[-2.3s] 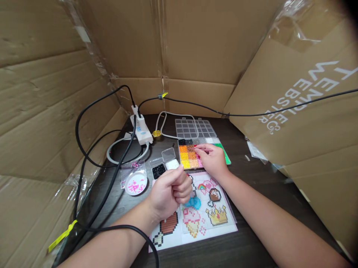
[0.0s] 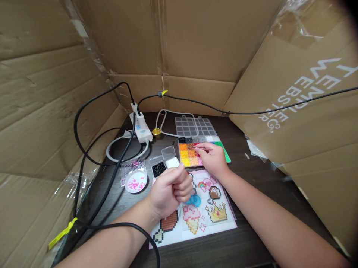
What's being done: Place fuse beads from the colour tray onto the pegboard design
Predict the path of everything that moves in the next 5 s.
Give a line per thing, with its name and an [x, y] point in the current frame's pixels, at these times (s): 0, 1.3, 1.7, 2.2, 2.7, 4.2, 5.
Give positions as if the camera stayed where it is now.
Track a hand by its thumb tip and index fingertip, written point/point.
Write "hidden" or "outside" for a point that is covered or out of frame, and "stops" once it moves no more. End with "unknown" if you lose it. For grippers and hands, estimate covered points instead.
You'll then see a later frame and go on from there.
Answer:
pink tweezers: [200, 148] [234, 170] [241, 190] [238, 191] [240, 189] [204, 148] [204, 147]
right hand: [195, 148]/[193, 148] [229, 170]/[225, 168] [231, 189]/[228, 188] [228, 191]/[224, 189] [234, 188]/[231, 186] [199, 146]/[198, 147] [198, 147]/[197, 148]

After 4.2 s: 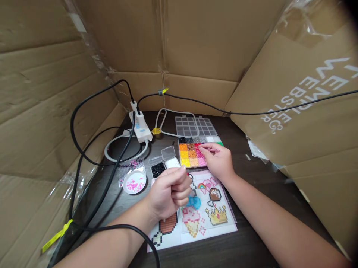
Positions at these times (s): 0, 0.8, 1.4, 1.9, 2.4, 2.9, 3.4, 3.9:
pink tweezers: [205, 148] [205, 148] [205, 147] [232, 155] [238, 191] stops
right hand: [200, 147]/[199, 147] [198, 147]/[198, 148] [199, 147]/[199, 147] [221, 155]/[220, 155] [231, 191]/[231, 190] stops

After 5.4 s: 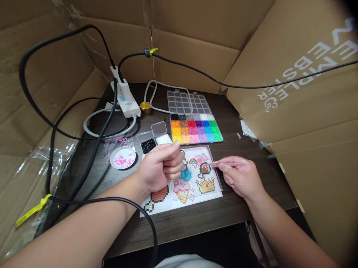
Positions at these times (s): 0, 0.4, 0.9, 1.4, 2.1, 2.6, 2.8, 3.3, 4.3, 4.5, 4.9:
pink tweezers: [225, 164] [226, 164] [225, 164] [225, 165] [228, 133] [195, 124] [191, 124] [195, 123] [192, 125] [194, 125] [198, 123]
right hand: [218, 164]/[217, 164] [218, 164]/[217, 164] [217, 164]/[216, 164] [217, 164]/[216, 164] [219, 133]/[218, 132] [189, 121]/[186, 121] [187, 122]/[184, 121] [190, 122]/[188, 121] [187, 124]/[185, 123] [189, 123]/[187, 123] [192, 122]/[190, 122]

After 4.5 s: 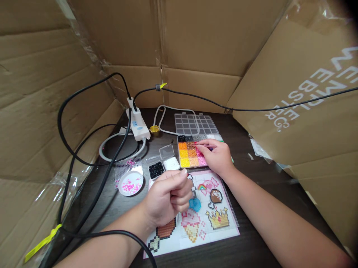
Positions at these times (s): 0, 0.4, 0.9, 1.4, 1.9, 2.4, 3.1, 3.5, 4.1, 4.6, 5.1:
pink tweezers: [202, 147] [207, 145] [206, 146] [206, 146] [205, 146] [208, 144] [255, 196] [248, 196] [248, 197] [248, 197] [244, 174]
right hand: [198, 145]/[196, 145] [201, 144]/[199, 144] [199, 145]/[200, 145] [199, 145]/[199, 146] [199, 145]/[200, 146] [201, 143]/[201, 145] [246, 194]/[246, 196] [238, 195]/[238, 198] [238, 197]/[237, 199] [238, 197]/[238, 198] [237, 174]/[236, 170]

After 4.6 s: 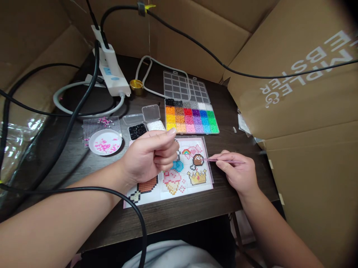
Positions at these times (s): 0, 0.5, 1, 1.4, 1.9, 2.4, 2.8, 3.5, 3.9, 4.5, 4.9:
pink tweezers: [225, 161] [227, 140] [192, 113] [189, 114] [189, 114] [189, 114] [190, 114] [190, 113] [199, 111] [228, 167] [225, 167]
right hand: [216, 161]/[216, 162] [220, 140]/[221, 136] [186, 111]/[185, 111] [184, 112]/[182, 113] [184, 113]/[183, 114] [184, 112]/[183, 113] [184, 112]/[183, 114] [184, 112]/[184, 113] [192, 108]/[191, 110] [219, 164]/[218, 164] [217, 164]/[214, 165]

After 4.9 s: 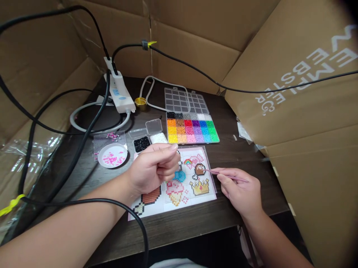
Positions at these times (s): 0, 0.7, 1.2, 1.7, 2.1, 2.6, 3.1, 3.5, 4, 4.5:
pink tweezers: [227, 176] [226, 175] [226, 175] [226, 174] [226, 174] [228, 172] [220, 116] [196, 124] [190, 125] [189, 126]
right hand: [219, 174]/[216, 174] [217, 173]/[214, 173] [216, 173]/[215, 173] [217, 173]/[215, 172] [216, 173]/[215, 172] [221, 170]/[220, 170] [212, 113]/[211, 116] [190, 122]/[187, 122] [185, 123]/[182, 123] [185, 124]/[182, 124]

